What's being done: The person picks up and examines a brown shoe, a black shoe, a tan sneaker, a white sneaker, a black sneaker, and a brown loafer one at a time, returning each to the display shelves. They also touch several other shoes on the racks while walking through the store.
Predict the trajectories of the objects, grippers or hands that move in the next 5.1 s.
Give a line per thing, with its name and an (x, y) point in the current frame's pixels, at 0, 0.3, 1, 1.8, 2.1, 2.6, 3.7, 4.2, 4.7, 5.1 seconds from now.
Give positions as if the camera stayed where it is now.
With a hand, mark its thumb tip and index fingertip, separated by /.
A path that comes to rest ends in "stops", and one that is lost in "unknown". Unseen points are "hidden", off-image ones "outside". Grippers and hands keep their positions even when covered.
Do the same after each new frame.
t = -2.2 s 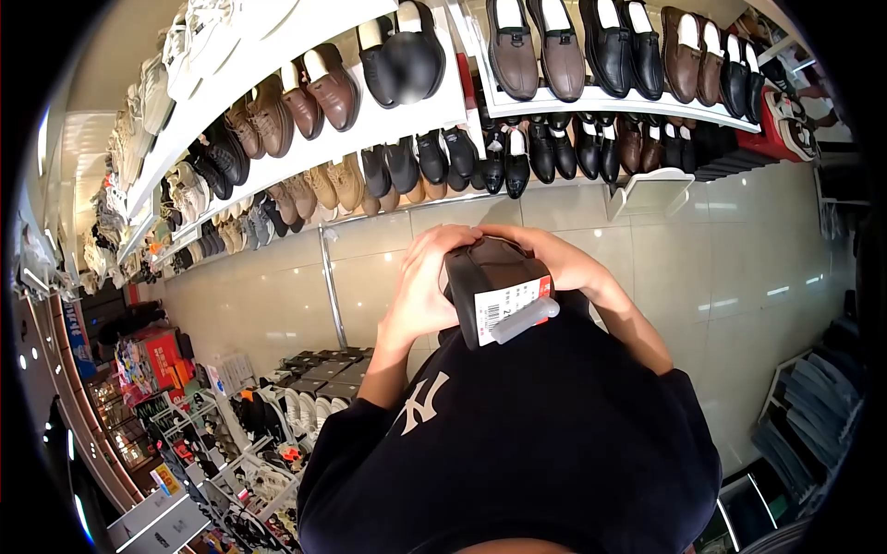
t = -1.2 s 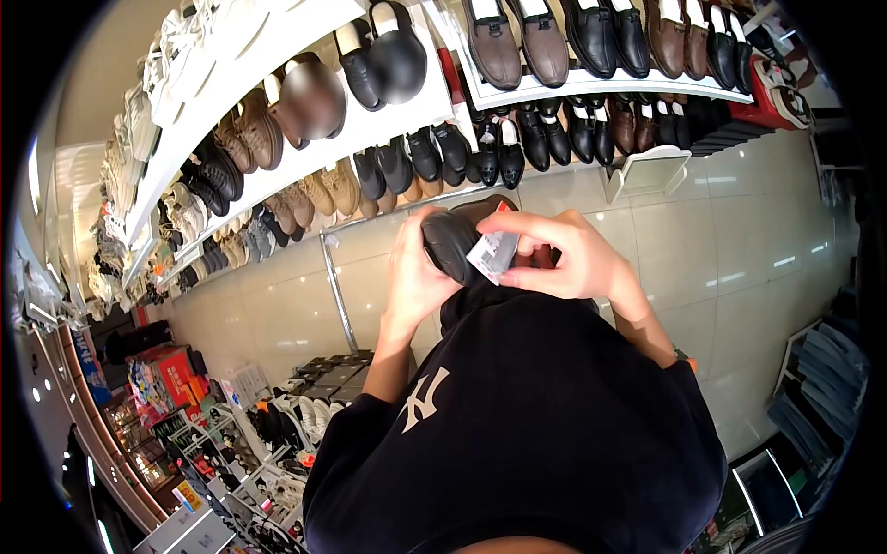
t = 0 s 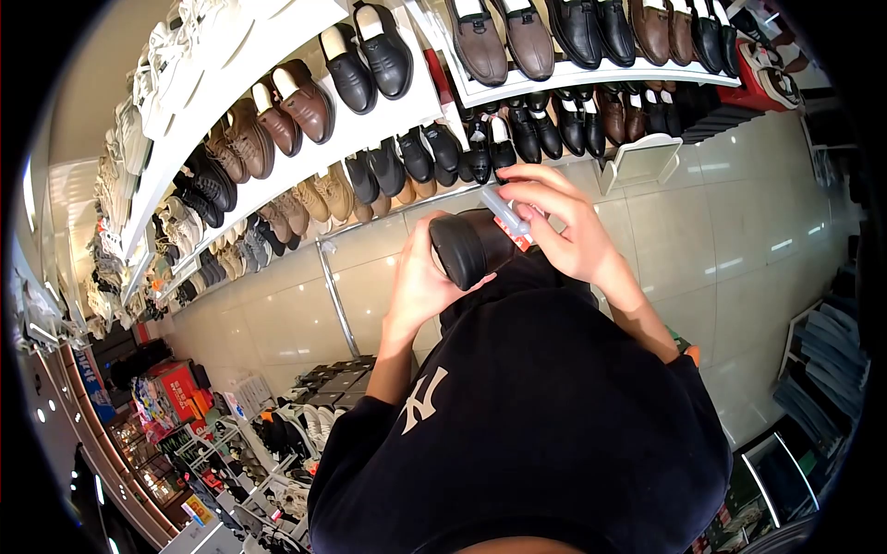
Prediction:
brown leather loafer: (471, 245) (467, 247) (459, 245) (458, 241) (464, 240) (419, 236) hidden hidden hidden hidden
left hand: (488, 272)/(446, 218) (489, 274)/(446, 217) (481, 273)/(444, 222) (481, 271)/(442, 221) (486, 271)/(449, 220) (375, 240)/(409, 206) (457, 244)/(468, 239) (433, 237)/(442, 233) (419, 244)/(424, 239) (396, 343)/(400, 346)
right hand: (527, 214)/(507, 196) (519, 255)/(494, 220) (549, 237)/(496, 224) (514, 235)/(495, 204) (517, 248)/(496, 204) (504, 302)/(475, 211) unknown

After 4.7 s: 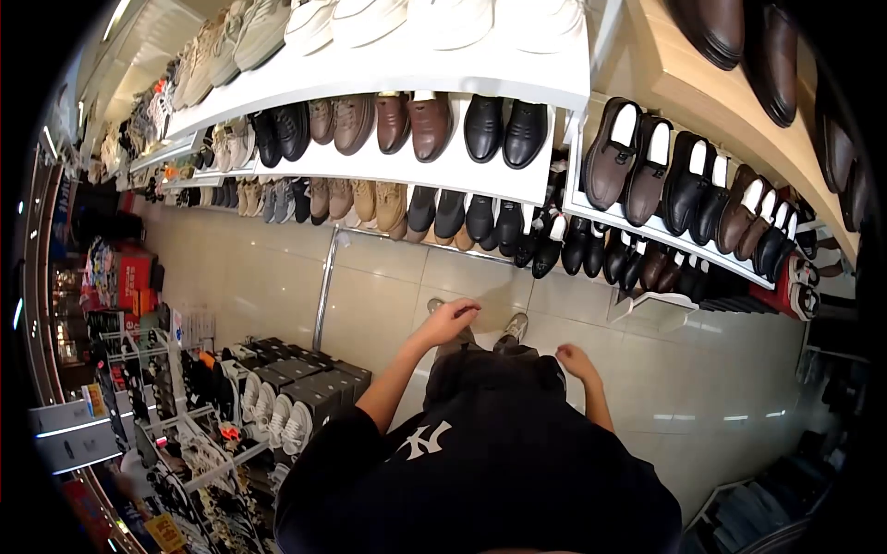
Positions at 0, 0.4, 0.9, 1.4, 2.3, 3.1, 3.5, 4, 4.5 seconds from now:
taupe brown lace-up shoe: (353, 122) (353, 122) (353, 122) (353, 122) (332, 128) (217, 264) (213, 273) (205, 267) hidden
left hand: (474, 314)/(478, 310) (381, 372)/(382, 375) (365, 350)/(370, 350) (377, 391)/(384, 395) (266, 242)/(274, 240) (197, 264)/(218, 250) (193, 274)/(216, 258) (187, 276)/(207, 259) unknown
right hand: (557, 351)/(558, 349) (560, 353)/(562, 356) (417, 256)/(420, 252) (348, 165)/(357, 161) (316, 137)/(344, 127) (187, 245)/(185, 238) (192, 267)/(200, 270) (188, 270)/(187, 259) (189, 268)/(191, 262)

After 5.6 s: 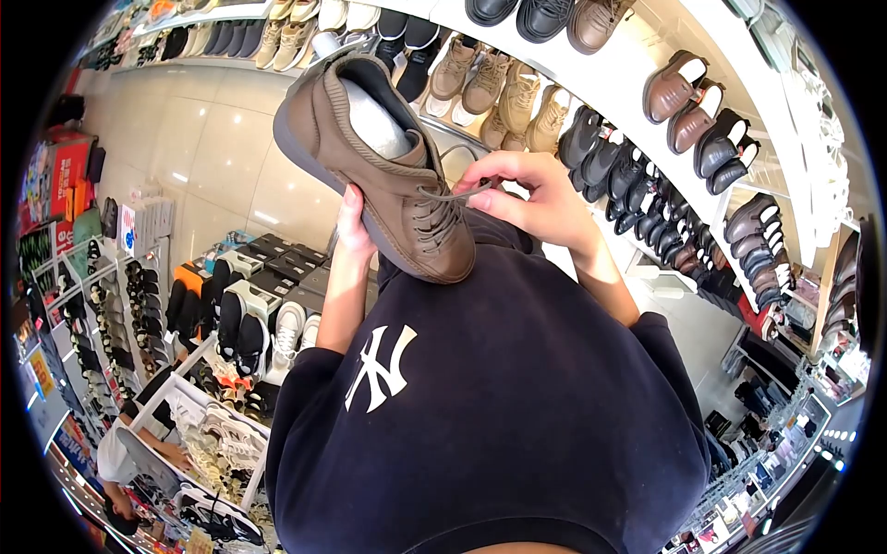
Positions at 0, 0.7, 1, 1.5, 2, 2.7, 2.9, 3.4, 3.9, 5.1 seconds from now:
taupe brown lace-up shoe: (383, 173) (381, 172) (380, 171) (379, 173) (381, 174) (384, 174) (384, 174) (386, 173) (380, 167) (479, 127)
right hand: (479, 201)/(468, 185) (475, 195)/(458, 160) (468, 197)/(454, 154) (491, 169)/(462, 177) (484, 187)/(454, 178) (499, 159)/(504, 185) (501, 161)/(522, 193) (504, 149)/(518, 197) (503, 139)/(463, 180) (535, 151)/(550, 118)

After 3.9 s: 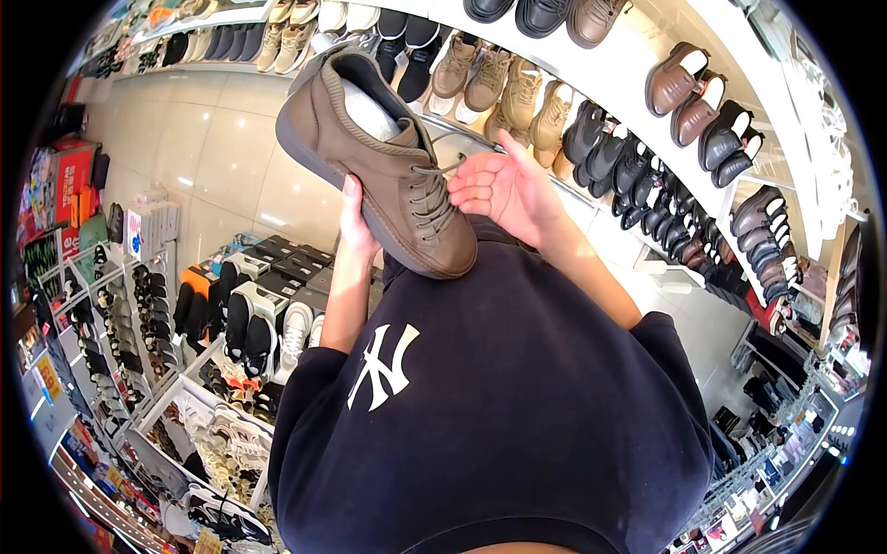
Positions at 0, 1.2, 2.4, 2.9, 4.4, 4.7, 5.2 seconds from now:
taupe brown lace-up shoe: (383, 166) (486, 120) (626, 33) stops
light grey sneaker with navy heel: hidden outside outside outside outside outside (182, 94)
left hand: (346, 179)/(392, 151) (426, 116)/(450, 110) (397, 233)/(397, 235) (381, 234)/(384, 235) (269, 183)/(275, 184) (242, 120)/(252, 121) (167, 95)/(191, 89)
right hand: (504, 135)/(464, 176) (536, 146)/(550, 112) (628, 115)/(647, 101) (530, 245)/(529, 232) outside (349, 14)/(377, 10) (168, 104)/(195, 78)

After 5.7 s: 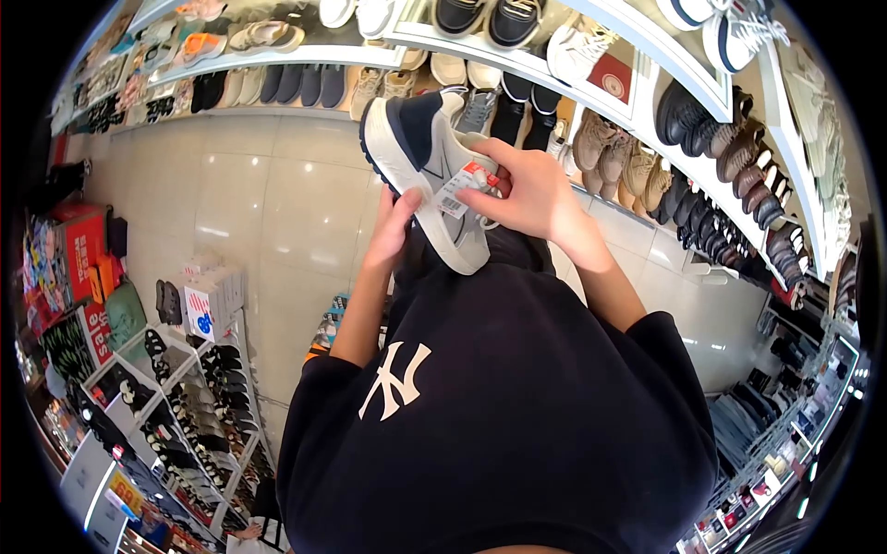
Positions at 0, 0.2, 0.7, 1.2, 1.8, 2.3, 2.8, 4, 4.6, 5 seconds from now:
light grey sneaker with navy heel: (428, 177) (455, 164) (520, 159) (609, 147) (655, 88) (641, 68) (625, 71) (625, 71) hidden hidden
left hand: (411, 192)/(412, 167) (434, 180)/(433, 157) (471, 165)/(478, 158) (570, 132)/(564, 128) (536, 157)/(539, 159) (511, 175)/(514, 177) (466, 188)/(471, 190) (341, 258)/(344, 259) (313, 265)/(320, 268) (252, 221)/(256, 222)
right hand: (473, 195)/(474, 143) (520, 185)/(512, 147) (587, 182)/(587, 145) (632, 160)/(636, 157) (674, 74)/(678, 69) (651, 56)/(662, 45) (560, 46)/(597, 51) (453, 175)/(460, 179) (354, 136)/(358, 132) (305, 95)/(312, 94)

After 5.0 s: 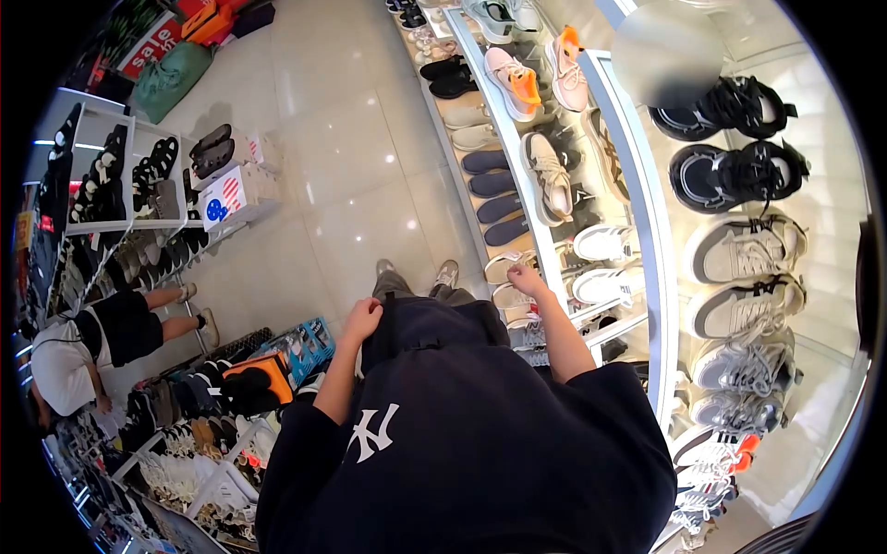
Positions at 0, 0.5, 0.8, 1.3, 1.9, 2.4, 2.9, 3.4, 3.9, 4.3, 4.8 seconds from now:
left hand: (380, 307)/(377, 303) (332, 219)/(335, 223) (301, 215)/(303, 220) (315, 168)/(317, 173) outside outside outside outside outside outside outside
right hand: (508, 274)/(509, 272) (469, 275)/(473, 276) (438, 215)/(442, 214) (435, 136)/(439, 142) outside outside outside outside outside outside unknown

